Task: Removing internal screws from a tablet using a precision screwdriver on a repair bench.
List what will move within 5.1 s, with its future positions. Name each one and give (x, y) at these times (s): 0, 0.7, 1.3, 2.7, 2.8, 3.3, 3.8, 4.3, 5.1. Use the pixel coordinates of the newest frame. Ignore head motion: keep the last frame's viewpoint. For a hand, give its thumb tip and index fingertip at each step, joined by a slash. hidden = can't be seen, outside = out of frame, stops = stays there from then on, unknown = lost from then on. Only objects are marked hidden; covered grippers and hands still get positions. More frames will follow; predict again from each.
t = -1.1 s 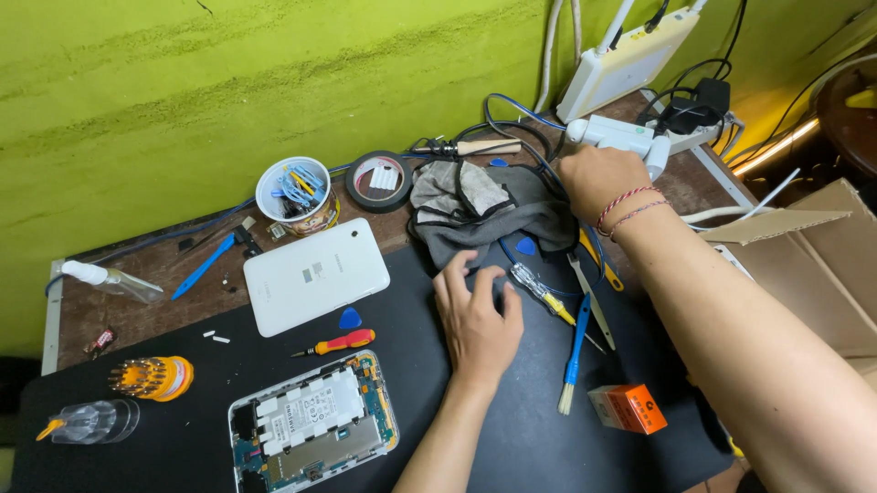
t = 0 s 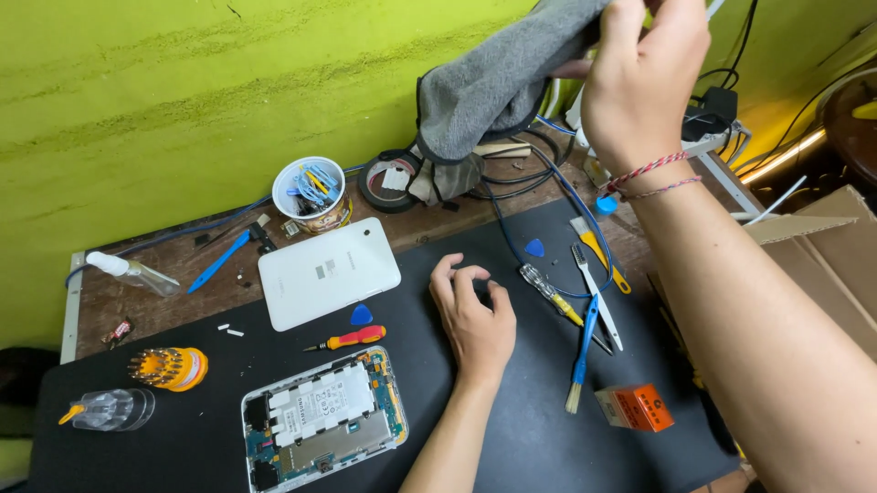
gray cloth: (500, 82) (432, 176) stops
open cardboard box of tools: (815, 274) (815, 274) (813, 339) (766, 327) (765, 327) (826, 327) (832, 315) (821, 300) (821, 300)
left hand: (487, 287)/(486, 281) (501, 283)/(500, 278) (664, 300)/(657, 303) (631, 309)/(626, 300) (630, 313)/(627, 297) (765, 371)/(728, 309) (710, 359)/(701, 334) (730, 358)/(723, 354) (525, 323)/(530, 326)
right hand: outside (675, 209)/(660, 207) (736, 321)/(706, 338) (773, 239)/(802, 262) (746, 271)/(831, 288) outside outside (677, 217)/(676, 230) (621, 224)/(607, 217)

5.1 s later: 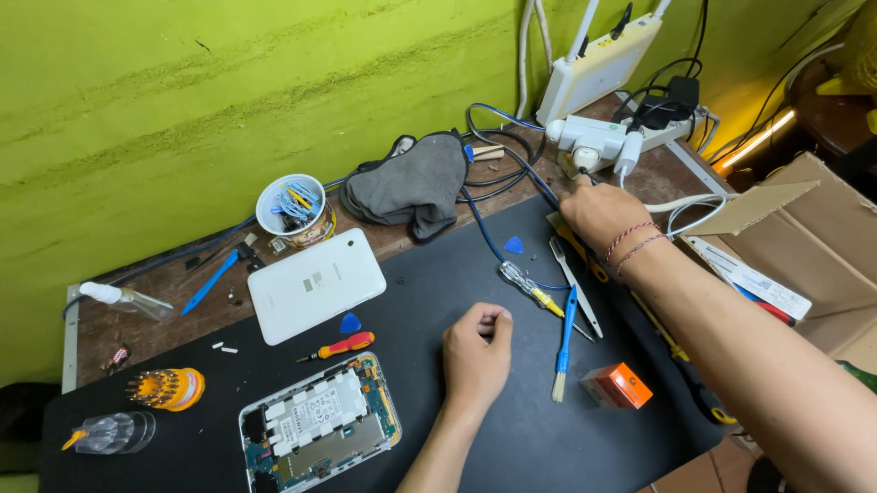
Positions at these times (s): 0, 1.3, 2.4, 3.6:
small bottle with blue cap: hidden (400, 380) (388, 347) outside
left hand: (502, 317)/(508, 320) (417, 418)/(393, 380) (208, 459)/(202, 456) outside
right hand: (591, 216)/(578, 210) (403, 383)/(406, 373) (391, 355)/(396, 323) outside/(192, 484)

